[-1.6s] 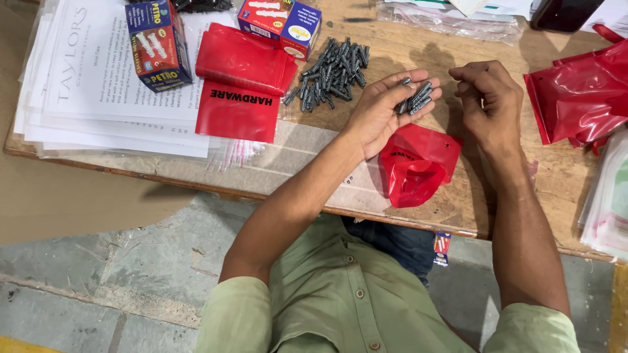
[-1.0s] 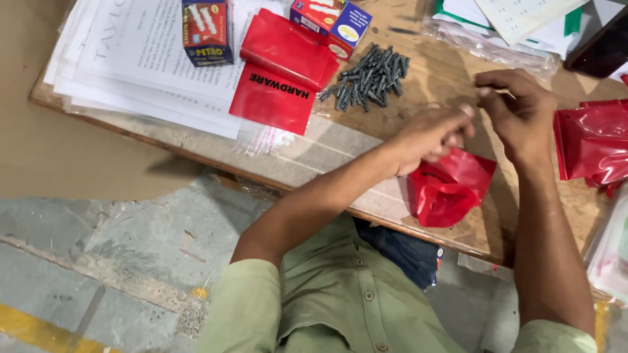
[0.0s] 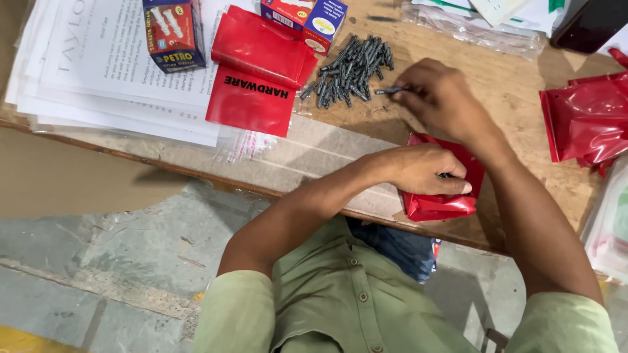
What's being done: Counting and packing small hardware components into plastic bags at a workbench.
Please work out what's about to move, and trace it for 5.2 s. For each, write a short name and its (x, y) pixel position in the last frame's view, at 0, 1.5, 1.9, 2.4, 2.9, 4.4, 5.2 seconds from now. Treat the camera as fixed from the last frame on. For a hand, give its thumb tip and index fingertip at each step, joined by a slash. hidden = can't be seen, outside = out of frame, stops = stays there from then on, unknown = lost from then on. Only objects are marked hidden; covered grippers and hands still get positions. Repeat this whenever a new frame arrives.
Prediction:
handful of grey wall plugs: (446, 176) (451, 176) (441, 141) (428, 92) (434, 94) (430, 98) (408, 127)
small bunch of grey wall plugs: (391, 90) hidden (479, 90) (506, 94) (498, 98) (492, 85) hidden
left hand: (469, 191)/(439, 188) (466, 193)/(456, 187) (478, 170)/(464, 178) (428, 59)/(453, 72) (406, 50)/(454, 68) (401, 62)/(444, 70) (402, 98)/(418, 104)
right hand: (397, 97)/(399, 88) (374, 97)/(386, 88) (485, 90)/(472, 83) (591, 77)/(501, 80) (585, 83)/(491, 82) (578, 70)/(488, 66) (396, 65)/(398, 32)

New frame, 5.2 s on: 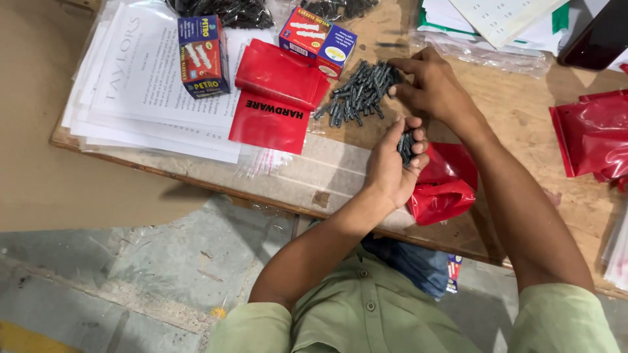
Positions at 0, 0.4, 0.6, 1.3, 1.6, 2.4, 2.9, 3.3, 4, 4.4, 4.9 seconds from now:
handful of grey wall plugs: (405, 146) (404, 147) (404, 147) (406, 147) (407, 145) (425, 130) (356, 144) (395, 136) (449, 125) (492, 113) (548, 143)
small bunch of grey wall plugs: hidden (426, 82) hidden hidden hidden (509, 116) (433, 111) (514, 99) (516, 109) hidden hidden
left hand: (399, 119)/(414, 124) (398, 118)/(414, 127) (398, 119)/(415, 126) (400, 118)/(417, 124) (400, 117)/(415, 125) (410, 102)/(445, 95) (341, 122)/(360, 115) (382, 112)/(406, 104) (432, 100)/(459, 88) (485, 84)/(508, 70) (541, 129)/(541, 106)
right hand: (393, 88)/(394, 58) (423, 92)/(416, 72) (423, 82)/(429, 72) (406, 78)/(419, 78) (456, 72)/(461, 90) (604, 94)/(507, 84) (466, 97)/(457, 108) (516, 97)/(505, 107) (589, 87)/(513, 83) (577, 102)/(541, 84) (588, 126)/(560, 103)

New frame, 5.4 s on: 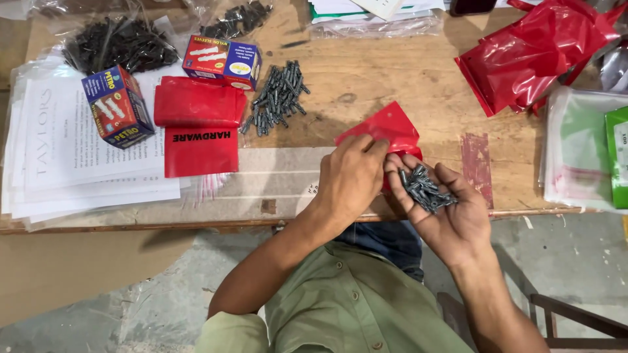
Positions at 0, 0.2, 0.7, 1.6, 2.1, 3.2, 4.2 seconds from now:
red HARDWARE plastic bag: (385, 132) (376, 121) (376, 120) (374, 103) (396, 91) (387, 135) (494, 67)
handful of grey wall plugs: (425, 188) (421, 186) (419, 169) hidden hidden hidden hidden
left hand: (380, 160)/(383, 141) (385, 154)/(385, 138) (406, 160)/(406, 141) (406, 138)/(402, 123) (384, 108)/(383, 94) (382, 175)/(357, 120) (375, 173)/(357, 130)
right hand: (444, 166)/(410, 160) (438, 166)/(409, 158) (426, 150)/(411, 143) (420, 113)/(405, 110) (403, 128)/(390, 113) (410, 154)/(415, 149) (415, 99)/(409, 93)

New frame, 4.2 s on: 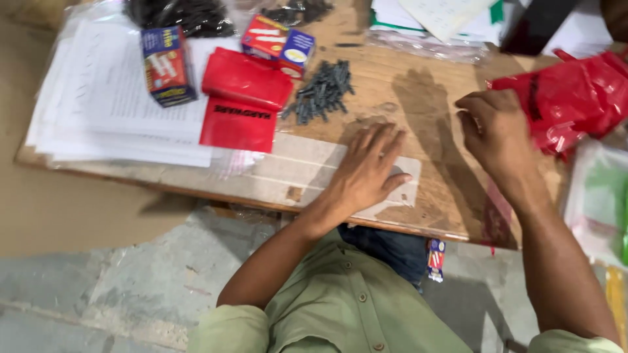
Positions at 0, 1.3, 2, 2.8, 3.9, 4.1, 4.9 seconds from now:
handful of grey wall plugs: hidden hidden (369, 102) (389, 128) (383, 142) (381, 145) (335, 153)
small bunch of grey wall plugs: hidden hidden hidden hidden (369, 82) (369, 82) (389, 94)
left hand: (409, 176)/(401, 130) (367, 126)/(364, 109) (379, 133)/(385, 115) (377, 110)/(398, 109) (356, 125)/(387, 107) (352, 128)/(383, 110) (308, 140)/(336, 121)
right hand: (467, 112)/(463, 104) (432, 120)/(432, 107) (443, 119)/(445, 111) (443, 122)/(441, 114) (425, 129)/(421, 122) (423, 131)/(421, 121) (399, 103)/(388, 87)

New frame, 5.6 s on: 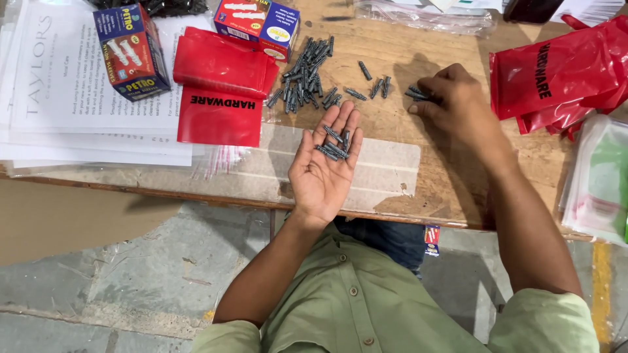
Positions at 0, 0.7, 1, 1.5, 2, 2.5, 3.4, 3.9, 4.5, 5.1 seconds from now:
handful of grey wall plugs: (335, 144) (334, 145) (334, 144) (336, 147) (338, 147) (364, 156) (342, 198) (349, 197) (350, 180) (395, 131)
small bunch of grey wall plugs: (418, 93) (436, 93) (446, 97) (443, 106) (439, 116) (435, 126) hidden hidden hidden hidden
left hand: (304, 130)/(335, 108) (306, 130)/(335, 109) (306, 130)/(335, 109) (306, 131)/(338, 110) (308, 133)/(338, 111) (341, 141)/(366, 122) (321, 176)/(340, 173) (330, 175)/(350, 173) (330, 159)/(351, 153) (372, 107)/(395, 100)
right hand: (414, 108)/(420, 83) (443, 88)/(430, 83) (476, 62)/(445, 86) (393, 102)/(389, 85) (433, 100)/(430, 106) (471, 99)/(441, 108) (336, 122)/(343, 119) (362, 103)/(369, 102) (376, 83)/(385, 79) (455, 103)/(428, 99)

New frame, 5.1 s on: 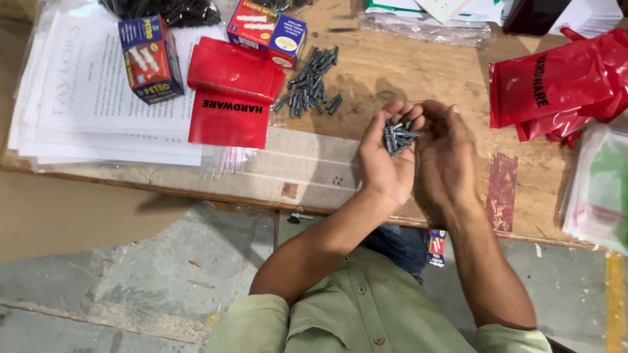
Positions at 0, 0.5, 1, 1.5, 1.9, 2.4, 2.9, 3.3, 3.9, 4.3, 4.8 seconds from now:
red HARDWARE plastic bag: (230, 119) (230, 119) (230, 119) (235, 108) (219, 106) (284, 65) (421, 100) (432, 117) (422, 115) (433, 113) (424, 118)
handful of grey wall plugs: (398, 136) (443, 130) (449, 132) (441, 138) (434, 140) (447, 142) (487, 162) (482, 174) (478, 172) (475, 166) (474, 162)
left hand: (376, 113)/(398, 106) (437, 104)/(452, 64) (274, 155)/(254, 117) (244, 118)/(240, 109) (214, 108)/(211, 102) (250, 46)/(227, 22) (448, 117)/(445, 122) (437, 120)/(440, 119) (427, 133)/(423, 129) (441, 125)/(429, 123) (439, 124)/(443, 124)
right hand: (457, 109)/(430, 106) (456, 117)/(436, 103) (470, 115)/(454, 99) (464, 118)/(444, 106) (456, 119)/(434, 109) (473, 122)/(453, 110) (514, 144)/(497, 129) (512, 156)/(488, 142) (505, 153)/(483, 141) (499, 147)/(473, 135) (495, 144)/(472, 132)

